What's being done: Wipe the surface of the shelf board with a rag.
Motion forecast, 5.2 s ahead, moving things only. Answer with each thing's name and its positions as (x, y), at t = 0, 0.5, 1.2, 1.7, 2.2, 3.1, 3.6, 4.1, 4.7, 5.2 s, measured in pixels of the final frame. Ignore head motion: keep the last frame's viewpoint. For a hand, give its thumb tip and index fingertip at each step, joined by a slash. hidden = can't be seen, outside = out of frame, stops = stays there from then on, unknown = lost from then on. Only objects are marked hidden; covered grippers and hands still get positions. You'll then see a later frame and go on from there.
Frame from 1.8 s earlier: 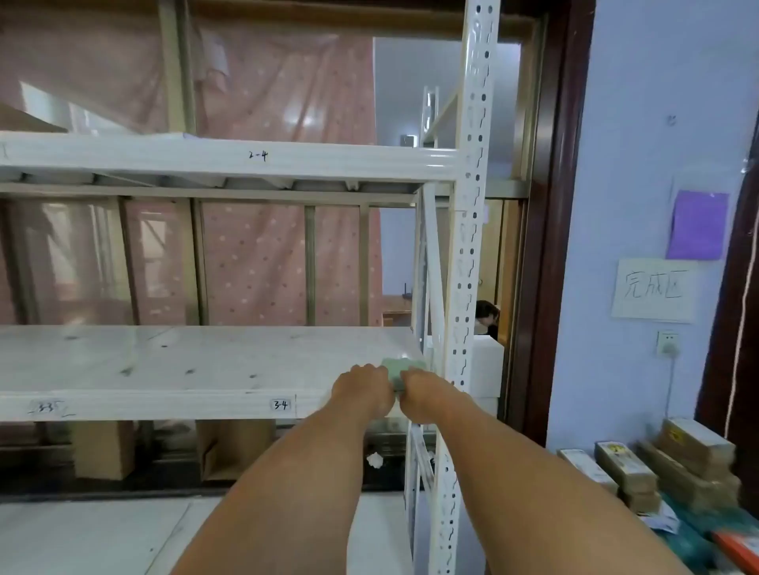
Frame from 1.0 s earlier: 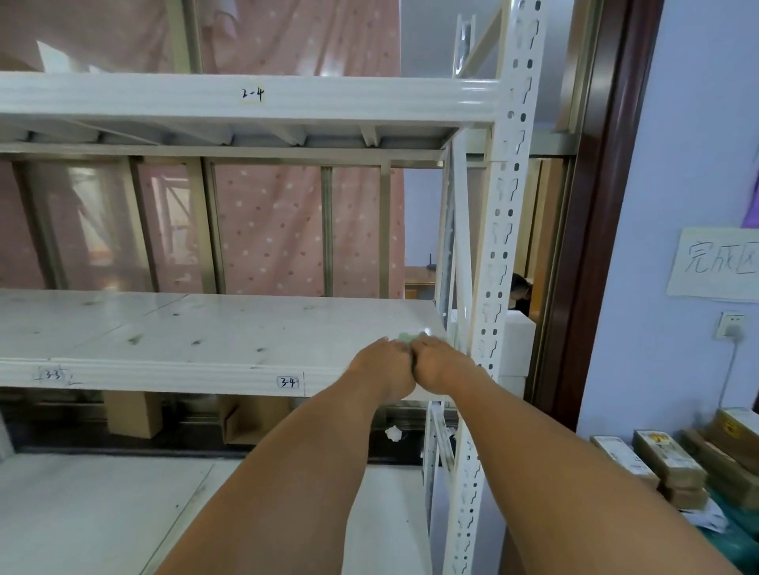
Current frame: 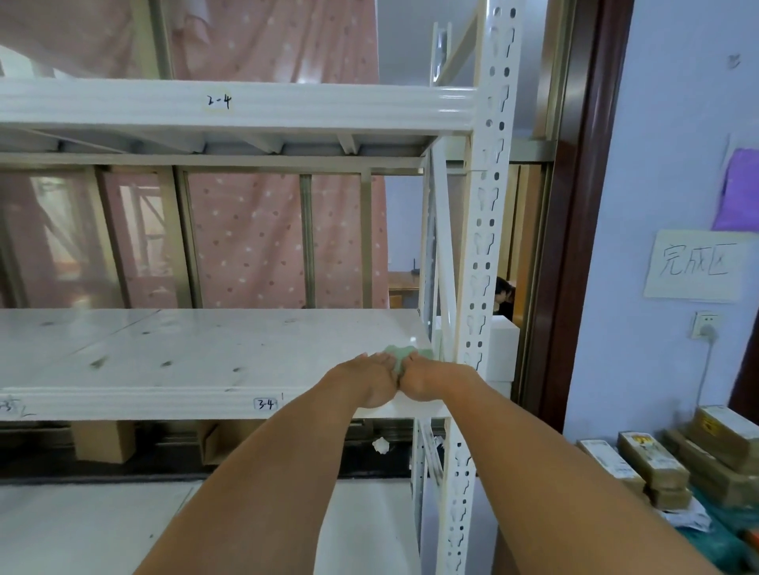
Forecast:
small green rag: (402, 356) (365, 358) (208, 362) (137, 362) (107, 362) (1, 354) outside outside outside outside
left hand: (390, 374)/(392, 351) (351, 373)/(351, 356) (186, 384)/(199, 362) (109, 384)/(132, 362) (78, 382)/(104, 364) outside/(8, 359) outside outside outside outside
right hand: (406, 373)/(405, 372) (358, 379)/(367, 354) (189, 389)/(218, 359) (122, 387)/(154, 356) (90, 386)/(124, 357) outside/(9, 368) outside outside outside outside

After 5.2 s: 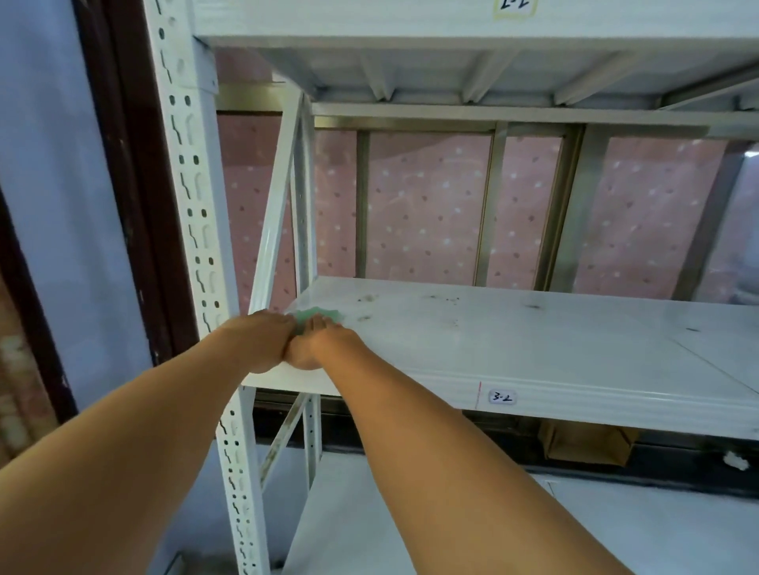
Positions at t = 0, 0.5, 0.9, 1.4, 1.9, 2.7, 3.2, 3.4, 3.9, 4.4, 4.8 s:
small green rag: (311, 317) (283, 309) (290, 304) (299, 299) (306, 294) (356, 298) (412, 304) (446, 306) (548, 316) (652, 326) (700, 328)
left hand: (276, 340)/(295, 328) (244, 328)/(251, 319) (259, 323)/(261, 316) (281, 314)/(287, 310) (294, 320)/(304, 308) (350, 309)/(348, 305) (406, 326)/(405, 314) (442, 331)/(439, 315) (540, 337)/(531, 333) (633, 346)/(625, 348) (674, 347)/(659, 342)
right hand: (280, 349)/(304, 315) (259, 347)/(263, 327) (271, 336)/(277, 321) (297, 322)/(300, 298) (307, 318)/(307, 306) (344, 318)/(355, 301) (406, 325)/(414, 307) (440, 332)/(446, 313) (552, 347)/(547, 330) (676, 355)/(653, 333) (729, 355)/(704, 335)

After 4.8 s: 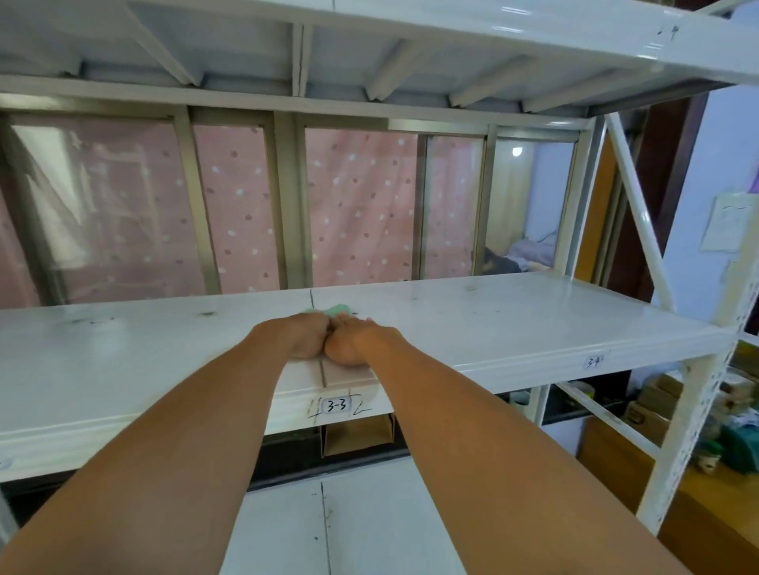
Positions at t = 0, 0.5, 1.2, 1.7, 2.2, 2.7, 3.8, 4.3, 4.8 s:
small green rag: (333, 312) (388, 303) (459, 297) (493, 293) (547, 287) (608, 286) (594, 289) (576, 284) (574, 288)
left hand: (318, 334)/(319, 330) (382, 319)/(387, 318) (451, 315)/(446, 311) (487, 312)/(477, 295) (545, 293)/(538, 296) (596, 303)/(585, 291) (591, 280)/(585, 281) (563, 276)/(563, 280) (569, 281)/(572, 284)
right hand: (333, 337)/(334, 318) (391, 324)/(387, 305) (464, 316)/(457, 298) (500, 315)/(492, 296) (552, 307)/(543, 289) (617, 304)/(605, 290) (611, 287)/(603, 284) (591, 275)/(590, 281) (580, 282)/(566, 282)

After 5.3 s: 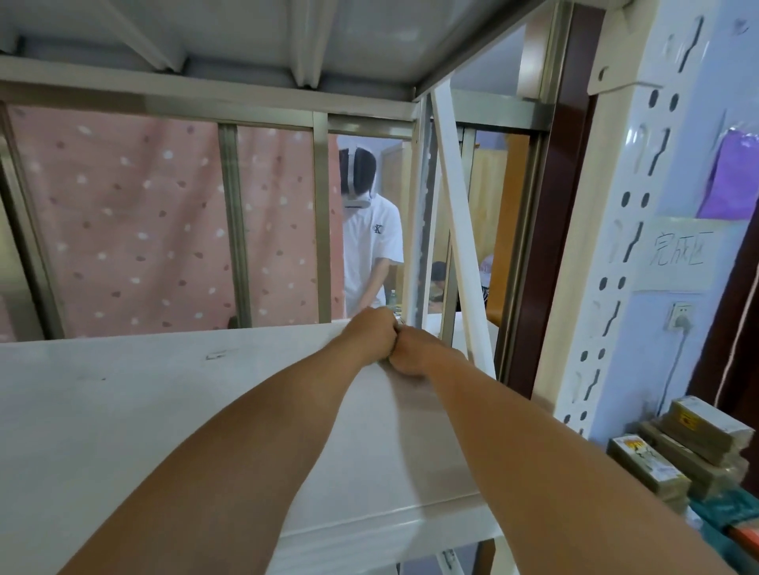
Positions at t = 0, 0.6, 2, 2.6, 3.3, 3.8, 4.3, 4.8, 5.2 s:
small green rag: (387, 343) (382, 331) (125, 357) outside outside outside outside outside outside
left hand: (383, 335)/(391, 339) (374, 341)/(376, 337) (64, 385)/(88, 367) outside outside outside outside outside outside
right hand: (391, 349)/(388, 343) (380, 349)/(376, 343) (80, 391)/(106, 359) outside outside outside outside outside outside

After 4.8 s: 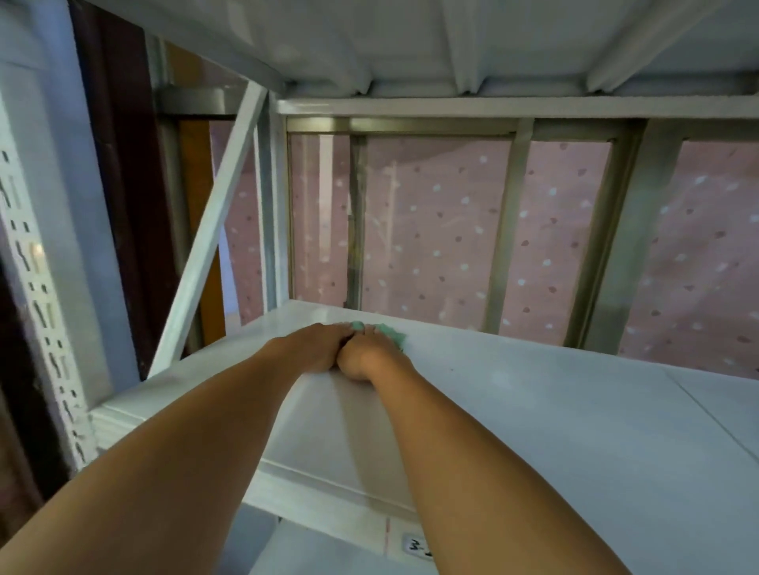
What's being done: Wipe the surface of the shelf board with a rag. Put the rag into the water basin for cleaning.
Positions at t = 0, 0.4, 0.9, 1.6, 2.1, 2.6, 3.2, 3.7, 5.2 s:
small green rag: (378, 333) (299, 319) (291, 313) (280, 303) (302, 302) (309, 304) (316, 306) (299, 306) (129, 449)
left hand: (349, 344)/(357, 325) (262, 337)/(274, 317) (228, 330)/(232, 315) (273, 302)/(269, 293) (298, 298)/(300, 295) (298, 292)/(306, 299) (305, 302)/(306, 303) (289, 298)/(291, 301) (91, 418)/(130, 415)
right hand: (351, 352)/(361, 324) (262, 343)/(274, 319) (248, 326)/(249, 326) (283, 295)/(276, 290) (309, 296)/(300, 289) (318, 303)/(313, 302) (319, 306)/(314, 298) (302, 302)/(311, 305) (138, 445)/(145, 411)

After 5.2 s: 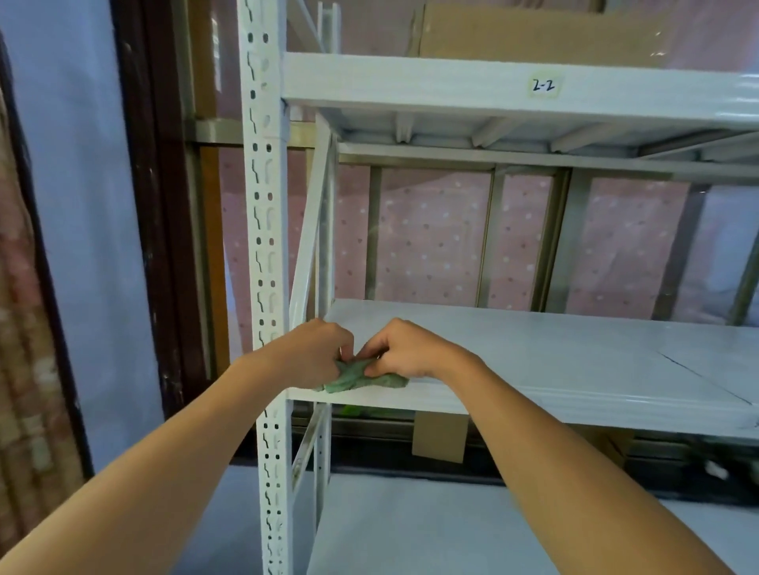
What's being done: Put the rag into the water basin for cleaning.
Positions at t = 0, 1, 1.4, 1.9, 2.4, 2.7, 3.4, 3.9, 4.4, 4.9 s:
small green rag: (359, 376) (390, 345) (390, 325) (390, 309) (413, 301) (419, 304) (451, 341) (499, 380) (505, 366) (488, 328)
left hand: (337, 358)/(351, 357) (374, 329)/(382, 335) (377, 314)/(382, 319) (379, 302)/(382, 306) (400, 295)/(406, 298) (408, 298)/(410, 302) (450, 339)/(442, 347) (485, 370)/(489, 366) (495, 355)/(499, 357) (478, 323)/(483, 325)
right hand: (369, 371)/(354, 356) (412, 332)/(401, 339) (410, 318)/(411, 320) (405, 305)/(398, 306) (426, 300)/(415, 302) (430, 304)/(423, 306) (465, 343)/(470, 356) (502, 373)/(497, 366) (519, 357)/(505, 356) (502, 323)/(492, 324)

